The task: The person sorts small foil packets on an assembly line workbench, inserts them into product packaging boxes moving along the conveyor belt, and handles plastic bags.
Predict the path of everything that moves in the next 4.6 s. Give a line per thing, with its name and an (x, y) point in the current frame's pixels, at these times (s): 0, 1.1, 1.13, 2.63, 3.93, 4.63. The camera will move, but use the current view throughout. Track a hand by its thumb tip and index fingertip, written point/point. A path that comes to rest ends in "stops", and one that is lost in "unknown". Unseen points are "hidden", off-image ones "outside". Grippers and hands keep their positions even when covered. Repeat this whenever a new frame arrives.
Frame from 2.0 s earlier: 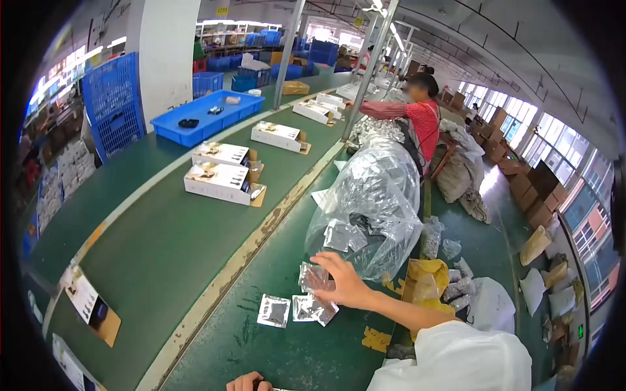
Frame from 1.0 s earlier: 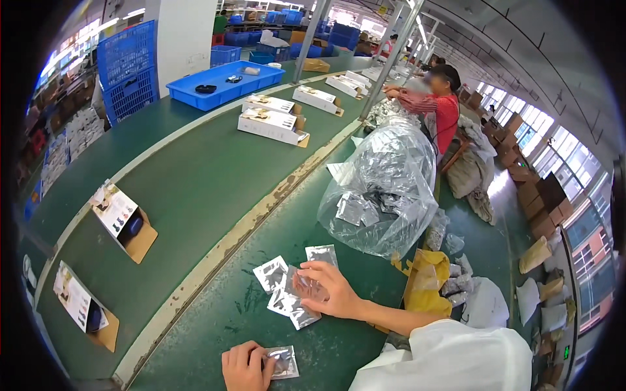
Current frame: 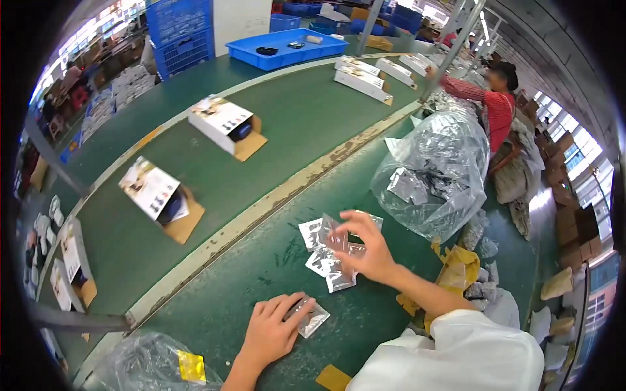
silver foil packet: (313, 234) (313, 234) (313, 234) (161, 227) hidden hidden
left hand: (298, 330)/(307, 308) (248, 197)/(242, 185) (255, 195)/(247, 183) (248, 322)/(239, 316) (209, 218)/(194, 194) outside
right hand: (337, 262)/(342, 237) (350, 269)/(344, 235) (358, 277)/(352, 242) (203, 234)/(191, 229) (402, 205)/(400, 186) (385, 251)/(381, 246)

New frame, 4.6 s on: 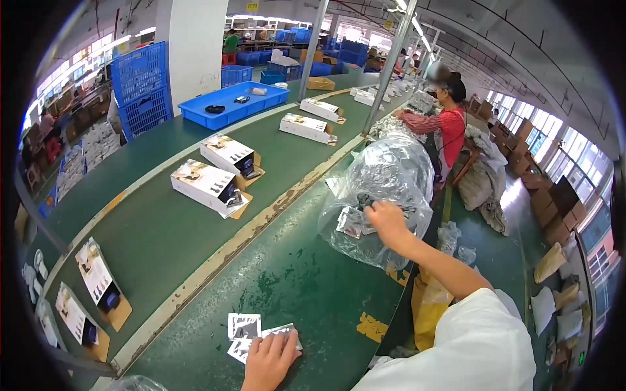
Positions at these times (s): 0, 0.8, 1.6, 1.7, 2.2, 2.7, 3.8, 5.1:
silver foil packet: (282, 337) (206, 375) (118, 334) (118, 320) (122, 312) (122, 312) hidden hidden
silver foil packet: hidden (286, 320) (134, 305) (139, 290) (157, 270) (157, 270) hidden hidden
left hand: (299, 354)/(299, 337) (244, 389)/(242, 381) (121, 337)/(107, 323) (128, 339)/(108, 320) outside outside unknown
right hand: (382, 215)/(378, 211) (279, 317)/(275, 309) (138, 308)/(137, 306) (144, 304)/(141, 299) (226, 377)/(203, 348) outside/(184, 388) outside/(87, 372) unknown

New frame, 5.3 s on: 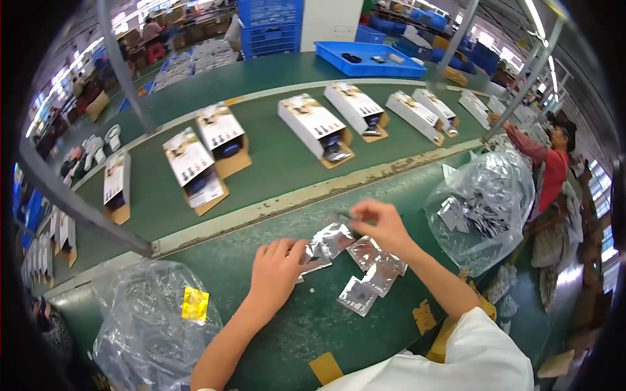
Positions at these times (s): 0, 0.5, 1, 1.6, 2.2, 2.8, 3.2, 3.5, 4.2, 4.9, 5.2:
silver foil packet: (301, 266) (206, 203) (213, 200) hidden hidden hidden hidden hidden hidden hidden hidden
silver foil packet: (342, 216) (229, 168) (192, 185) (192, 185) hidden hidden hidden hidden hidden hidden hidden
silver foil packet: (332, 240) (332, 240) (332, 240) (265, 266) (187, 291) (61, 262) (74, 264) (64, 252) stops
silver foil packet: hidden hidden hidden hidden hidden (186, 290) (186, 290) (186, 290) (129, 314) (98, 302) (87, 307)
silver foil packet: hidden hidden hidden hidden hidden hidden hidden hidden (113, 329) (88, 317) (82, 320)
left hand: (294, 268)/(296, 247) (210, 233)/(212, 227) (204, 219)/(204, 217) (197, 271)/(193, 248) (166, 310)/(165, 294) (80, 269)/(83, 264) (88, 261)/(88, 259) (97, 262)/(91, 255) (112, 334)/(104, 310) (95, 319)/(90, 311) (85, 318)/(80, 310)
right hand: (353, 242)/(345, 228) (238, 173)/(237, 170) (321, 294)/(315, 269) (234, 339)/(228, 312) (192, 293)/(186, 286) (152, 242)/(148, 224) (171, 323)/(163, 293) (166, 337)/(156, 308) (120, 326)/(115, 310) (104, 329)/(97, 316) (96, 328)/(90, 317)

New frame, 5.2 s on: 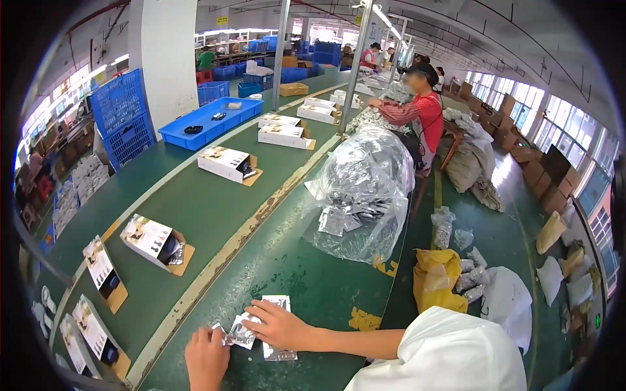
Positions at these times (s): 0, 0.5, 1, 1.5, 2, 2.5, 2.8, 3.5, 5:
silver foil packet: (221, 333) (204, 355) (163, 356) (129, 353) (115, 362) (115, 362) (115, 362) (115, 362) hidden
silver foil packet: (243, 331) (227, 353) (175, 356) (136, 322) (106, 286) hidden hidden hidden hidden
silver foil packet: hidden hidden hidden (233, 376) (233, 376) outside outside (99, 381) hidden
silver foil packet: hidden hidden hidden (249, 363) (249, 363) outside outside (95, 377) hidden
silver foil packet: (280, 351) (280, 351) (280, 351) (280, 351) (280, 351) (280, 351) (280, 351) (280, 351) outside
left hand: (229, 349)/(220, 338) (204, 371)/(204, 366) (185, 384)/(182, 379) (141, 366)/(132, 353) outside outside outside unknown
right hand: (257, 335)/(246, 323) (241, 356)/(228, 345) (210, 360)/(195, 355) (132, 278)/(134, 274) (225, 390)/(195, 361) outside outside (104, 386)/(90, 369) outside

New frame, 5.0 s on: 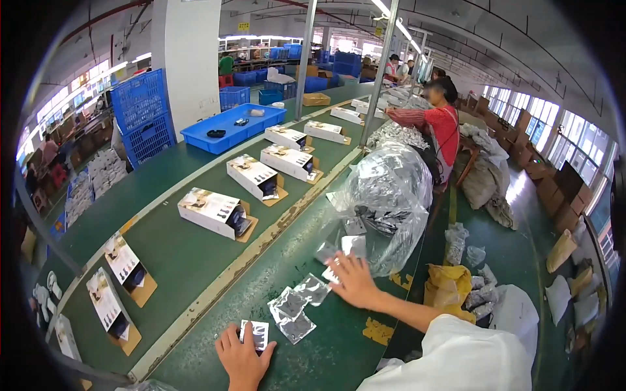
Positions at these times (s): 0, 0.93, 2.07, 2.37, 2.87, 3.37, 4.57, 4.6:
silver foil packet: (254, 335) (229, 350) (142, 310) hidden hidden hidden hidden hidden
silver foil packet: hidden hidden outside outside outside outside (96, 357) (96, 357)
silver foil packet: hidden hidden hidden hidden hidden outside (87, 358) (87, 358)
left hand: (267, 344)/(249, 325) (212, 369)/(209, 365) (155, 327)/(140, 315) (198, 357)/(178, 333) outside outside unknown
right hand: (339, 275)/(344, 250) (256, 351)/(241, 318) (167, 333)/(156, 304) (260, 386)/(239, 357) outside outside outside outside

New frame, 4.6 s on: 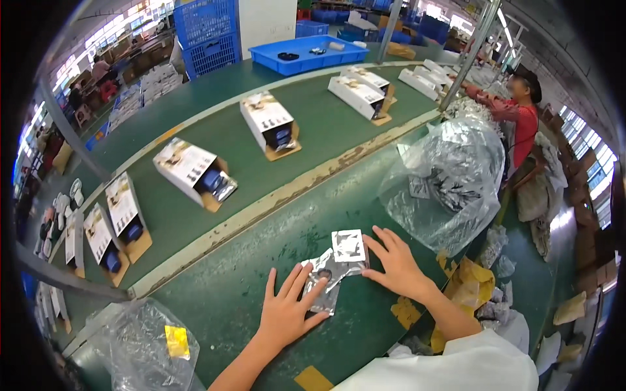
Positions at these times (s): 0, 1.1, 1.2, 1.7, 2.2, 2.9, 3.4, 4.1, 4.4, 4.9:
silver foil packet: (348, 245) (134, 255) (135, 253) (154, 225) (154, 225) (154, 225) (154, 225) (154, 225) (154, 225) hidden
silver foil packet: hidden (244, 352) (236, 350) (130, 314) (129, 279) (128, 262) stops
silver foil packet: hidden hidden hidden (172, 363) (172, 363) outside (124, 381) (61, 334) (65, 331) (68, 332)
silver foil packet: hidden hidden hidden hidden hidden hidden (141, 371) (90, 365) (86, 356) (97, 356)
left hand: (319, 326)/(316, 293) (240, 370)/(240, 364) (235, 371)/(233, 366) (160, 354)/(151, 354) (130, 282)/(124, 275) outside (124, 388)/(119, 385) (64, 340)/(61, 336) (72, 349)/(63, 335) (70, 356)/(63, 343)
right hand: (355, 281)/(354, 242) (144, 259)/(132, 257) (141, 258)/(132, 252) (235, 325)/(213, 304) (303, 300)/(317, 277) (322, 315)/(323, 310) (141, 372)/(139, 364) (85, 359)/(86, 354) (85, 354)/(86, 352) (93, 352)/(95, 351)

